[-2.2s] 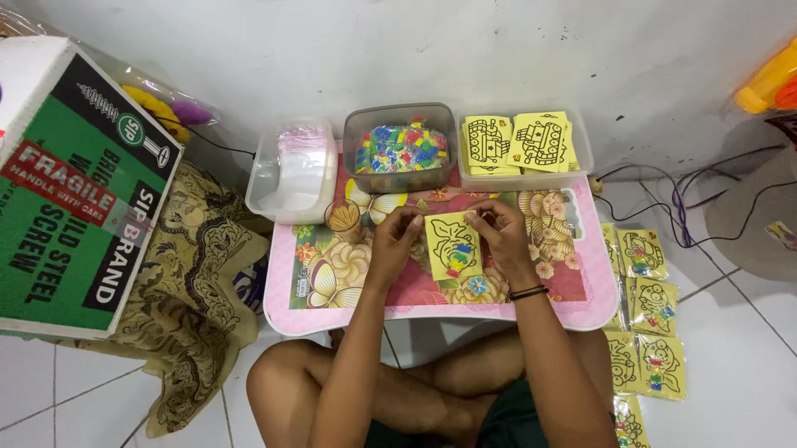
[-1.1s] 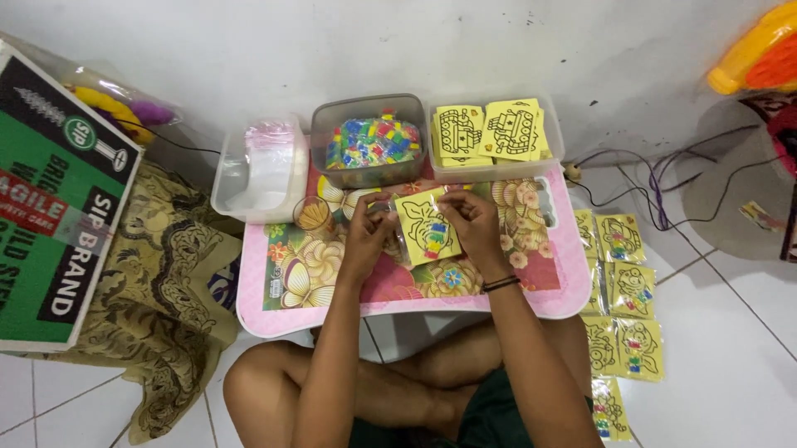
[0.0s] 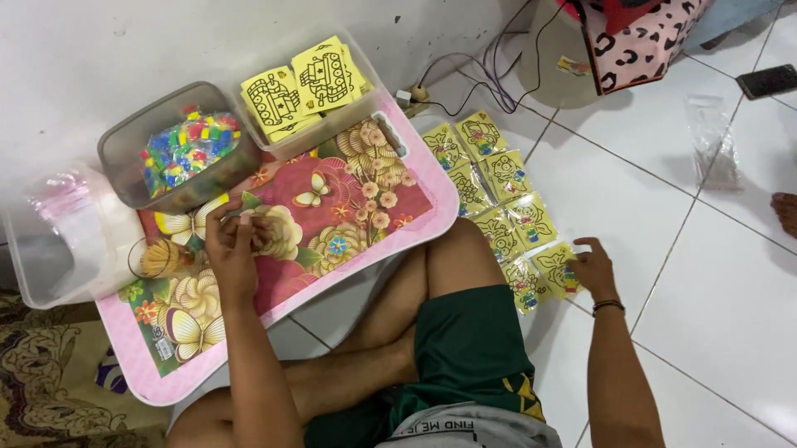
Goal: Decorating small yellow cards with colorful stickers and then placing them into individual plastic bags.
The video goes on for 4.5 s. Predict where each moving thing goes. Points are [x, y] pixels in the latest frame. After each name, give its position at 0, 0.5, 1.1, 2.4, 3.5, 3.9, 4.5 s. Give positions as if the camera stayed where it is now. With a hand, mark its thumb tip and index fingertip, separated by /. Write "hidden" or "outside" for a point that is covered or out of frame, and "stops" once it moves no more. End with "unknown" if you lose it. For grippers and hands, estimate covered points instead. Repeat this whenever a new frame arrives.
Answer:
bagged yellow fish card: [559, 269] [550, 267] [529, 280] stops
clear plastic bag: hidden hidden hidden [66, 203] [267, 220] stops
left hand: [243, 216]/[236, 202] [241, 219]/[235, 206] [251, 225]/[247, 211] [256, 221]/[258, 207] [234, 225]/[253, 231] [244, 227]/[260, 232] [251, 227]/[260, 236]
right hand: [567, 264]/[573, 243] [565, 259]/[573, 246] [333, 150]/[334, 124] [44, 176]/[39, 168] [300, 180]/[290, 173] [270, 204]/[258, 169] [270, 191]/[260, 165]

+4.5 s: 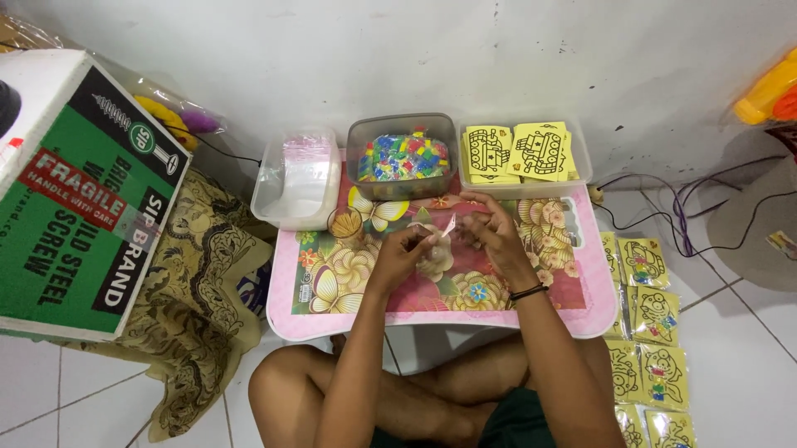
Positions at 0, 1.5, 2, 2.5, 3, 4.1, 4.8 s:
clear plastic bag: [446, 236] [451, 230] [449, 233] [449, 252] [450, 252] [450, 260] [456, 264]
yellow tank card: [540, 151] [534, 146] [537, 150] [489, 190] [509, 189] [477, 231] [468, 250]
left hand: [435, 238]/[435, 248] [436, 232]/[440, 241] [436, 237]/[437, 241] [435, 241]/[439, 250] [437, 245]/[438, 253] [441, 250]/[444, 257] [441, 259]/[441, 265]
right hand: [465, 218]/[464, 193] [530, 162]/[534, 120] [568, 130]/[574, 108] [521, 206]/[517, 185] [535, 190]/[538, 192] [496, 213]/[496, 208] [481, 243]/[475, 230]

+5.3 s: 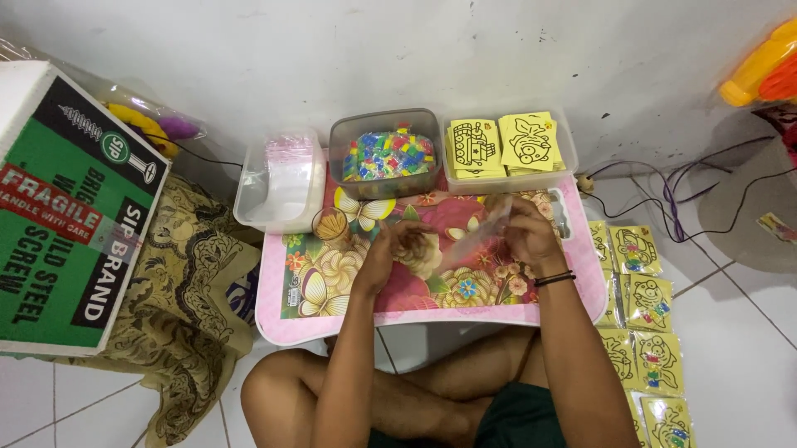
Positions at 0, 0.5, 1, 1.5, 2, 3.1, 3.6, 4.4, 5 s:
clear plastic bag: [463, 239] [433, 228] [442, 219] [435, 221] stops
yellow tank card: [476, 236] [453, 222] [441, 218] [424, 221] [421, 220] [422, 220] [419, 222] stops
strip of small colorful packets: hidden hidden hidden hidden hidden [402, 138] [508, 181] [486, 207] [481, 218]
left hand: [376, 218]/[428, 228] [388, 228]/[407, 221] [421, 238]/[419, 239] [421, 239]/[416, 235] [398, 221]/[413, 220] [399, 222]/[415, 218] [394, 221]/[406, 217] [397, 210]/[391, 211] [393, 207]/[388, 205]
right hand: [504, 221]/[499, 206] [495, 246]/[466, 218] [473, 220]/[491, 190] [471, 228]/[472, 200] [480, 216]/[483, 198] [408, 151]/[402, 142] [503, 188]/[502, 177] [481, 220]/[480, 209] [482, 222]/[481, 215]

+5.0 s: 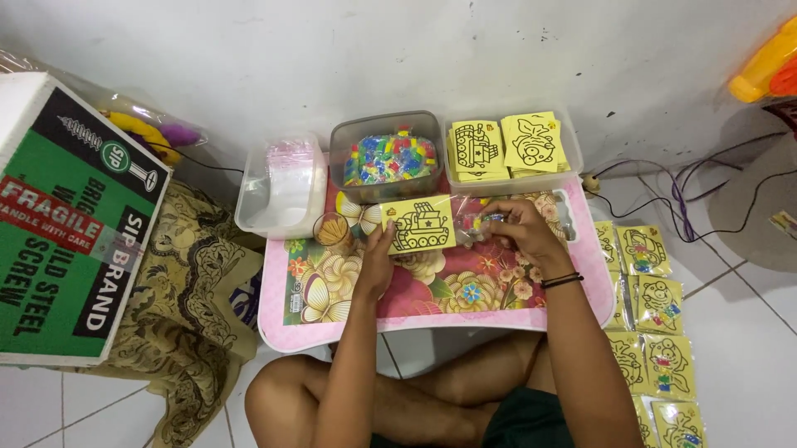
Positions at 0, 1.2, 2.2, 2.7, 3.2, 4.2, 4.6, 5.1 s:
clear plastic bag: [433, 224] [444, 239] [450, 252] [437, 229] [450, 227] [428, 243] [434, 232] [433, 231]
yellow tank card: [418, 224] [432, 239] [441, 251] [425, 231] [438, 225] [421, 243] [422, 234] [421, 231]
strip of small colorful packets: [484, 223] [454, 229] [430, 240] [415, 221] [428, 219] [418, 221] stops
thin wooden stick: hidden hidden hidden hidden hidden [366, 199] [540, 217] [469, 226]
left hand: [395, 214]/[390, 212] [401, 235]/[417, 230] [422, 241]/[414, 267] [400, 226]/[415, 233] [394, 231]/[408, 227] [406, 230]/[417, 223] [399, 225]/[412, 236] [396, 221]/[402, 229]
right hand: [486, 227]/[485, 220] [459, 241]/[470, 205] [449, 242]/[451, 241] [516, 179]/[516, 181] [345, 249]/[342, 241] [360, 211]/[363, 211] [549, 208]/[548, 207] [459, 231]/[459, 224]

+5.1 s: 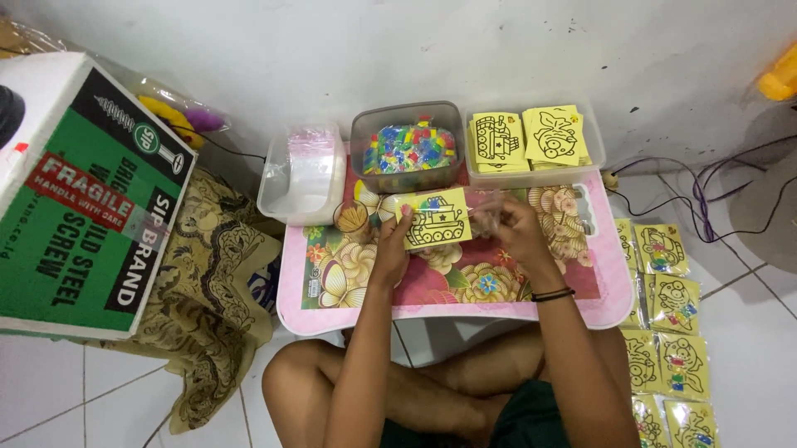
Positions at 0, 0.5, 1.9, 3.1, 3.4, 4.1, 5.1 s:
clear plastic bag: [446, 218] [446, 218] [445, 219] [454, 239] [460, 242] [454, 229] [751, 368]
yellow tank card: [435, 218] [438, 218] [436, 219] [455, 242] [461, 243] [455, 229] [751, 368]
strip of small colorful packets: [427, 205] [430, 207] [429, 210] [450, 249] [456, 252] [451, 238] [735, 377]
thin wooden stick: [483, 214] [466, 217] hidden hidden hidden hidden hidden
left hand: [410, 206]/[414, 216] [411, 210]/[424, 220] [426, 222]/[429, 218] [430, 221]/[430, 201] [427, 218]/[434, 214] [433, 220]/[426, 200] [422, 214]/[424, 202]
right hand: [473, 218]/[473, 212] [462, 219]/[465, 208] [500, 193]/[451, 212] [468, 219]/[467, 200] [471, 217]/[473, 209] [469, 218]/[482, 181] [766, 366]/[770, 357]

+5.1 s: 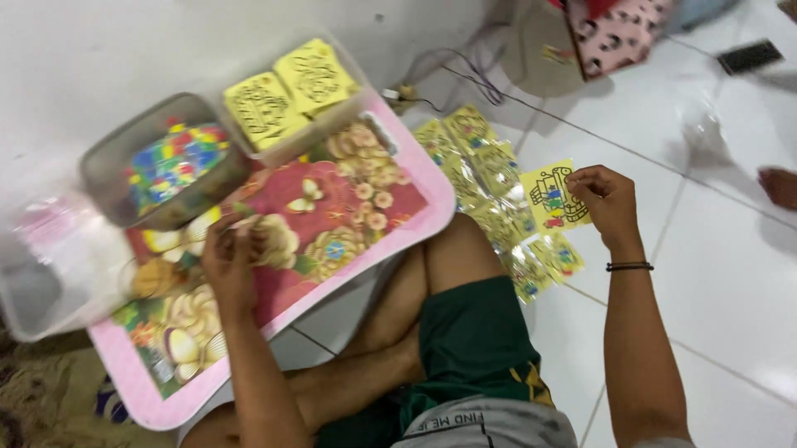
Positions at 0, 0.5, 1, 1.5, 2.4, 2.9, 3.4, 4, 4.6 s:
clear plastic bag: [554, 197] [564, 254] [554, 257] [556, 253] [484, 308] stops
yellow tank card: [554, 197] [564, 254] [554, 257] [556, 253] [484, 308] stops
strip of small colorful packets: [553, 208] [564, 262] [556, 266] [550, 272] [525, 298] hidden hidden hidden hidden
clear plastic bag: hidden hidden hidden hidden hidden hidden [90, 239] [42, 231] [240, 225]
left hand: [242, 229]/[239, 216] [239, 226]/[241, 217] [242, 226]/[247, 221] [243, 225]/[249, 220] [255, 236]/[259, 226] [274, 235]/[267, 217] [248, 238]/[244, 222] [225, 227]/[245, 216] [208, 241]/[235, 243]
right hand: [570, 185]/[568, 177] [573, 247]/[577, 240] [563, 251]/[564, 241] [523, 273]/[533, 244] [349, 163]/[351, 118] [79, 262]/[68, 260] [127, 246]/[112, 245] [52, 242]/[52, 225] [258, 203]/[247, 207]

